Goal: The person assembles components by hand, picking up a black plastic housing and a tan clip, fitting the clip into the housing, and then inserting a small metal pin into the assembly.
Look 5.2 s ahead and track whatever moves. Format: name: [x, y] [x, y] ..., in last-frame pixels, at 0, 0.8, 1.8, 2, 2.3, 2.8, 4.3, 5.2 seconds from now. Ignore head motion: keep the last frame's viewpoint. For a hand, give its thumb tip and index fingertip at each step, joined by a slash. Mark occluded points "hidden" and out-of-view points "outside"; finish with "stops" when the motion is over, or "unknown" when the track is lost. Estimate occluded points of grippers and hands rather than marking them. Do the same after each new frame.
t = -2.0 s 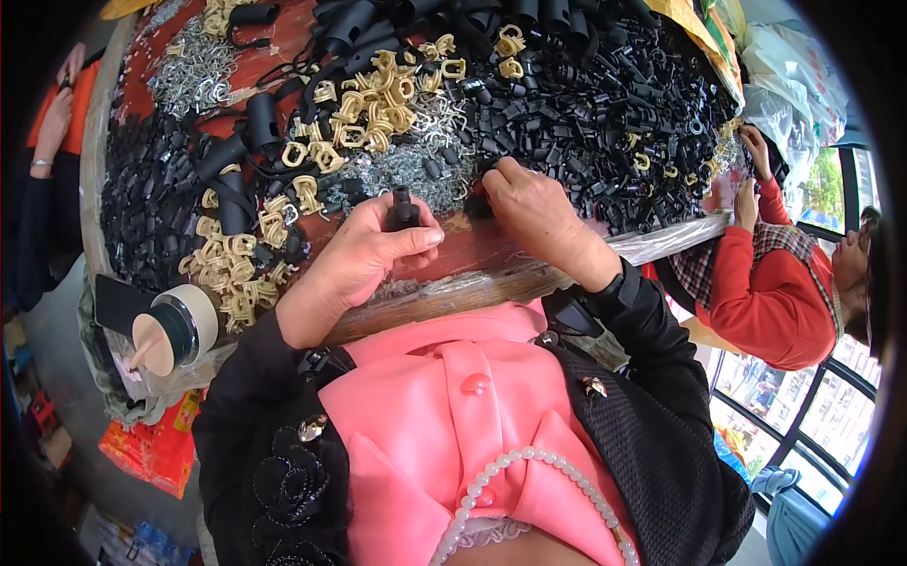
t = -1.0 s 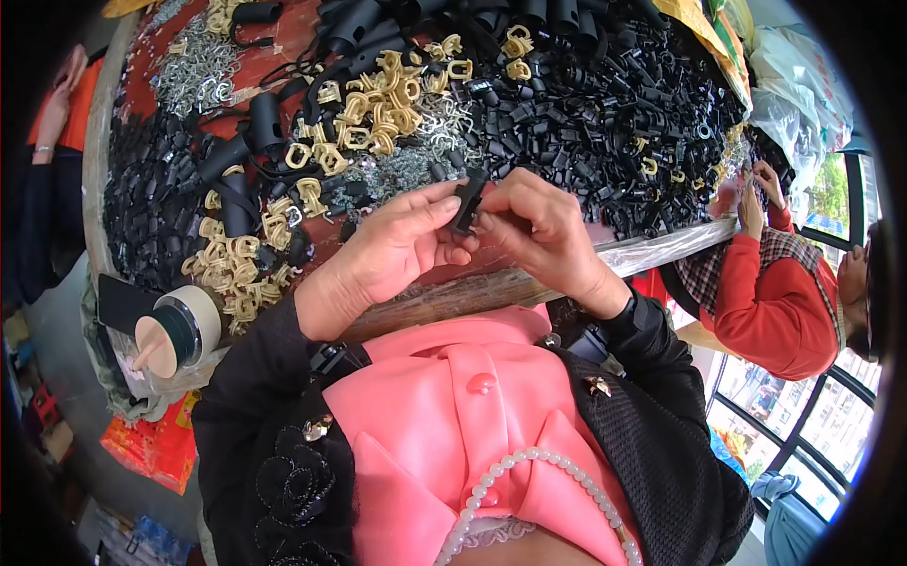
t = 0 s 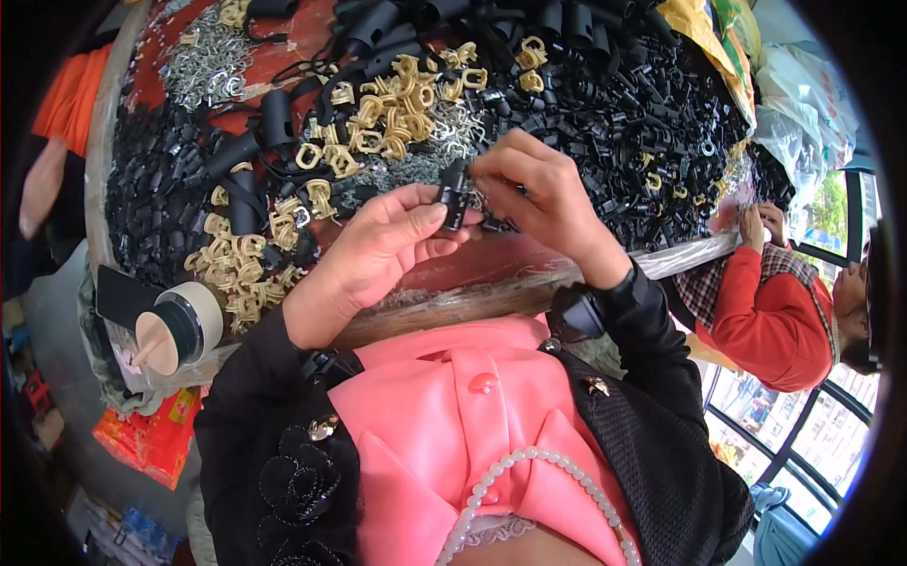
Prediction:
black plastic housing: [453, 195] [438, 187] [441, 172] [444, 173] [460, 184] [466, 192] [483, 184] [497, 200]
tan plastic clip: [531, 82] [531, 82] [531, 82] [531, 82] [531, 82] [531, 82] hidden [503, 215]
left hand: [442, 210]/[460, 203] [416, 197]/[435, 183] [422, 186]/[443, 168] [427, 189]/[445, 171] [435, 198]/[456, 181] [443, 206]/[461, 197] [472, 202]/[487, 186] [474, 214]/[485, 203]
right hand: [488, 191]/[486, 179] [484, 151]/[486, 138] [479, 184]/[480, 187] [486, 187]/[486, 191] [479, 199]/[493, 193] [481, 210]/[487, 203] [518, 188]/[509, 176] [518, 196]/[519, 209]

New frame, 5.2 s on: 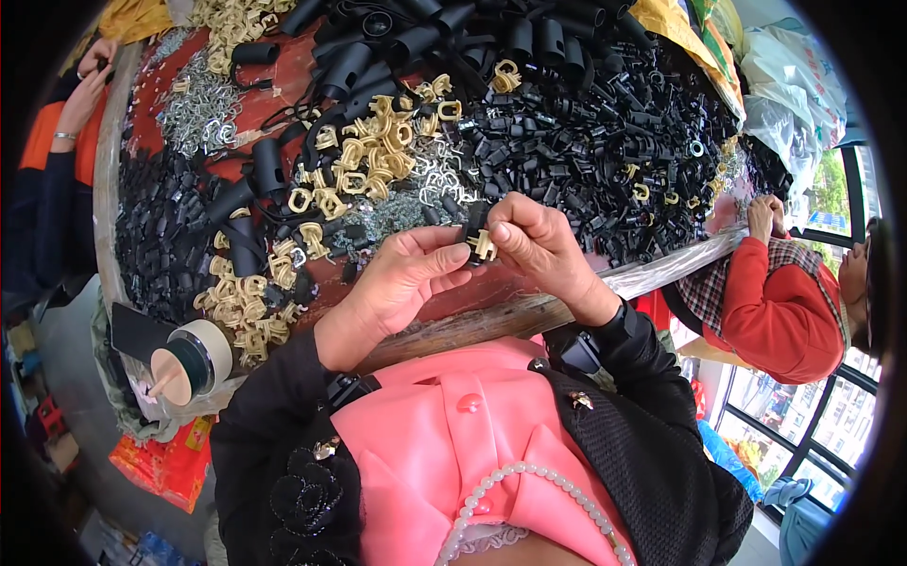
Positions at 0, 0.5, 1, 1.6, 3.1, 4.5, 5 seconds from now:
black plastic housing: [476, 231] [471, 235] [478, 233] [448, 220] [439, 209] [433, 201] [437, 171]
tan plastic clip: [483, 245] [476, 246] [482, 242] [448, 226] [453, 222] [446, 213] [452, 188]
left hand: [456, 246]/[467, 234] [453, 247]/[468, 243] [460, 241]/[470, 242] [432, 227]/[448, 227] [425, 224]/[440, 213] [422, 212]/[431, 203] [429, 194]/[436, 179]
right hand: [493, 226]/[498, 237] [479, 229]/[487, 237] [490, 230]/[496, 236] [500, 251]/[499, 243] [465, 240]/[464, 236] [453, 252]/[462, 233] [448, 221]/[461, 212]

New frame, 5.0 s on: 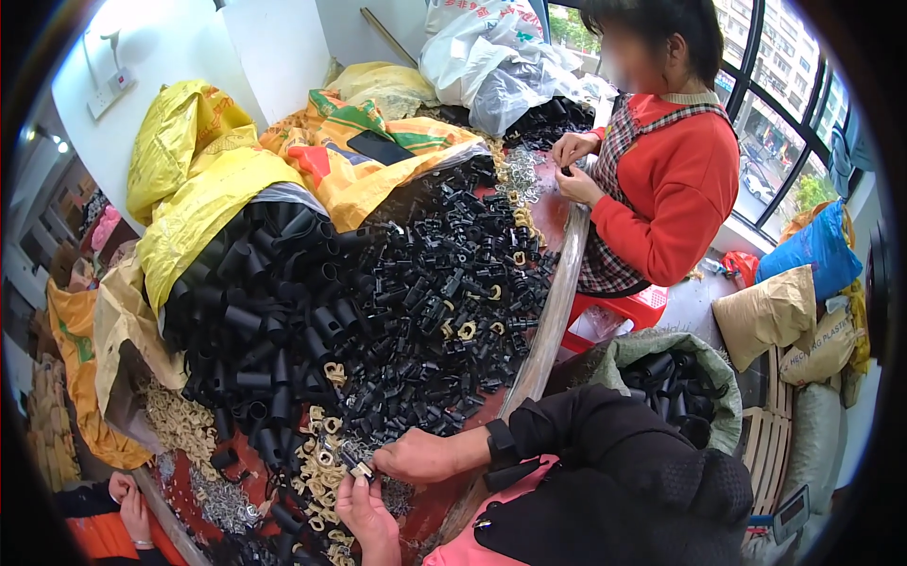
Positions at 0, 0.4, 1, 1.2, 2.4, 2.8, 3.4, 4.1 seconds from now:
black plastic housing: [354, 464] [366, 470] [364, 454] [367, 457] [384, 473] [375, 463] [375, 459] [381, 464]
tan plastic clip: [361, 471] [373, 475] [373, 462] [374, 463] [379, 473] [380, 465] [383, 466] [387, 471]
left hand: [361, 479]/[360, 466] [373, 484]/[365, 469] [366, 471]/[368, 454] [370, 471]/[370, 455] [370, 475]/[381, 463] [374, 477]/[378, 462] [378, 474]/[381, 461] [383, 478]/[382, 460]
right hand: [392, 475]/[394, 464] [377, 463]/[391, 472] [398, 461]/[395, 455] [399, 460]/[395, 455] [412, 464]/[402, 466] [408, 458]/[407, 458] [404, 462]/[407, 457] [458, 475]/[474, 474]

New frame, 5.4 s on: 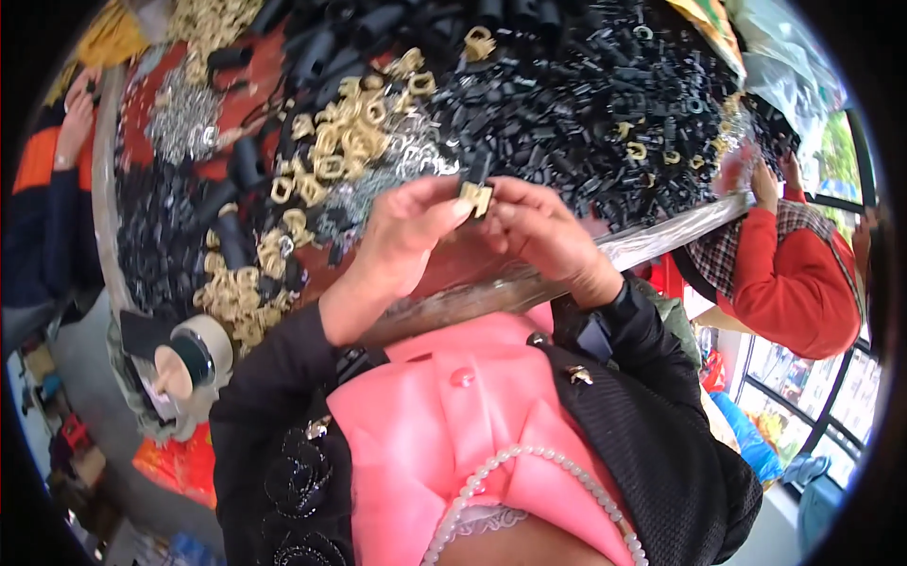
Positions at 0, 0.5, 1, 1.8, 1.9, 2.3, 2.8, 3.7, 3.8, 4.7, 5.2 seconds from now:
black plastic housing: [478, 181] [473, 183] [451, 182] [481, 221] [482, 221] [480, 224] [470, 192] [445, 202] [451, 206] [464, 239] [448, 225]
tan plastic clip: [476, 198] [472, 194] [450, 190] [479, 214] [479, 213] [472, 216] [456, 198] [434, 200] [440, 203] [464, 235] hidden
black plastic tube sleeve: hidden hidden hidden hidden hidden hidden hidden [532, 33] [547, 108] [502, 243] [486, 236]
left hand: [460, 203]/[472, 184] [453, 199]/[467, 182] [439, 192]/[453, 178] [470, 217]/[484, 209] [471, 219]/[486, 211] [476, 225]/[491, 220] [460, 205]/[470, 190] [436, 204]/[446, 189] [440, 207]/[450, 191] [466, 237]/[474, 229] [467, 244]/[462, 205]
right hand: [493, 209]/[473, 197] [490, 204]/[486, 193] [503, 208]/[507, 200] [494, 220]/[495, 202] [493, 220]/[494, 202] [491, 224]/[496, 207] [509, 19]/outside [527, 58]/[529, 20] [530, 137]/[533, 89] [498, 262]/[488, 212] [474, 261]/[474, 205]

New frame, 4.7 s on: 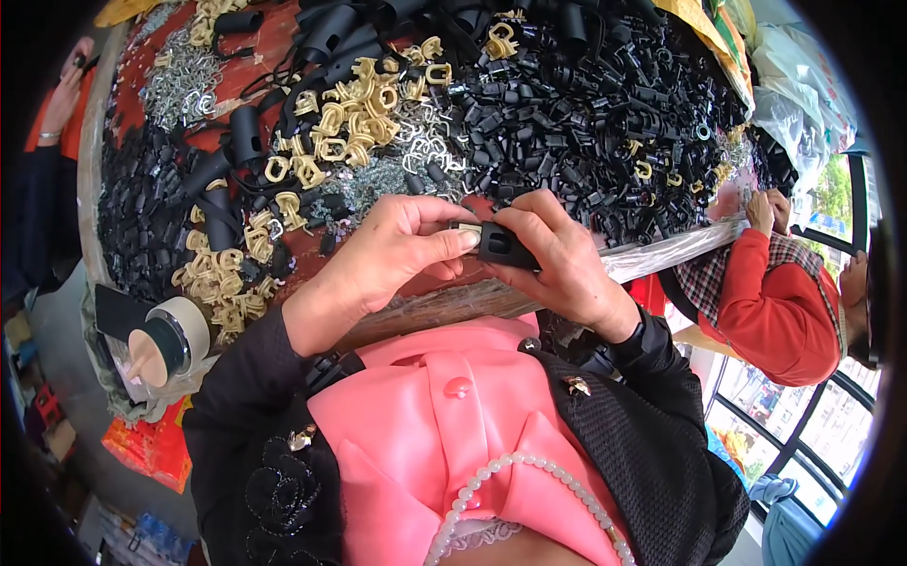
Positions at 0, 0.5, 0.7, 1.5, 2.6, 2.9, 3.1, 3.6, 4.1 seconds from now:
black plastic housing: [468, 238] [453, 221] [452, 218] [479, 228] hidden hidden hidden hidden hidden
black plastic tube sleeve: [507, 246] [490, 237] [493, 239] [515, 255] hidden hidden hidden hidden hidden
black plastic housing: hidden hidden hidden hidden hidden hidden hidden [516, 233] [366, 225]
left hand: [473, 236]/[479, 228] [472, 244]/[468, 202] [474, 244]/[458, 171] [489, 259]/[454, 176] [537, 206]/[535, 175] [529, 226]/[532, 200] [507, 224]/[511, 198] [509, 224]/[525, 229] [390, 239]/[392, 225]
right hand: [499, 265]/[497, 212] [475, 262]/[483, 203] [478, 276]/[483, 199] [565, 320]/[471, 206] [651, 378]/[646, 359] [651, 310]/[658, 296] [637, 192]/[644, 176] [539, 244]/[526, 217] [494, 219]/[484, 205]

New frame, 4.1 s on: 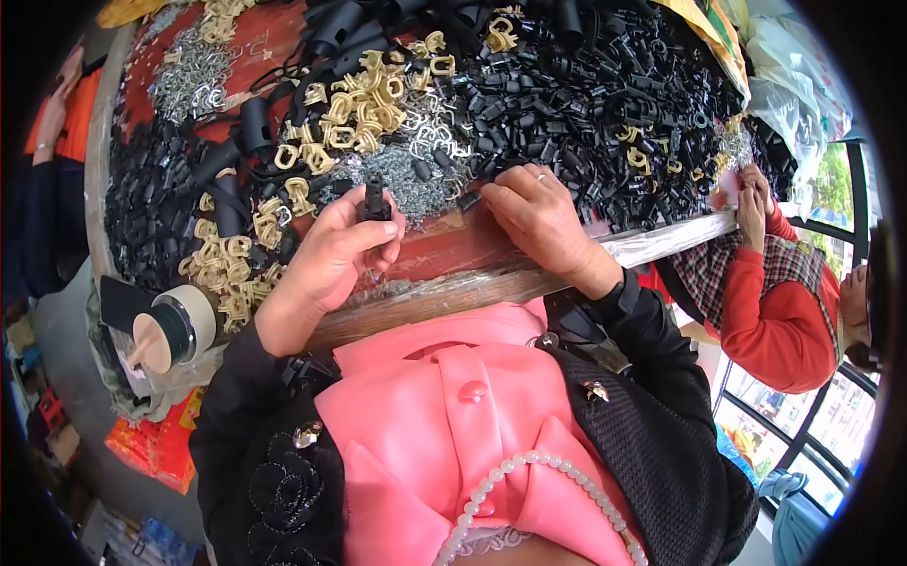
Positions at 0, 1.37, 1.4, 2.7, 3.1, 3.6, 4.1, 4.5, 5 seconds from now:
black plastic housing: [374, 208] [410, 184] [410, 183] [428, 194] [430, 198] [426, 196] [431, 195] [414, 183] [463, 193]
left hand: [398, 222]/[400, 208] [445, 187]/[440, 193] [445, 186]/[441, 193] [462, 202]/[454, 212] [463, 209]/[455, 214] [460, 204]/[454, 215] [459, 204]/[449, 211] [450, 193]/[443, 197] [448, 193]/[467, 183]
right hand: [499, 206]/[490, 191] [468, 201]/[473, 184] [468, 197]/[473, 181] [473, 208]/[471, 214] [476, 200]/[472, 211] [472, 207]/[470, 214] [469, 197]/[466, 214] [479, 189]/[479, 195] [478, 214]/[483, 207]

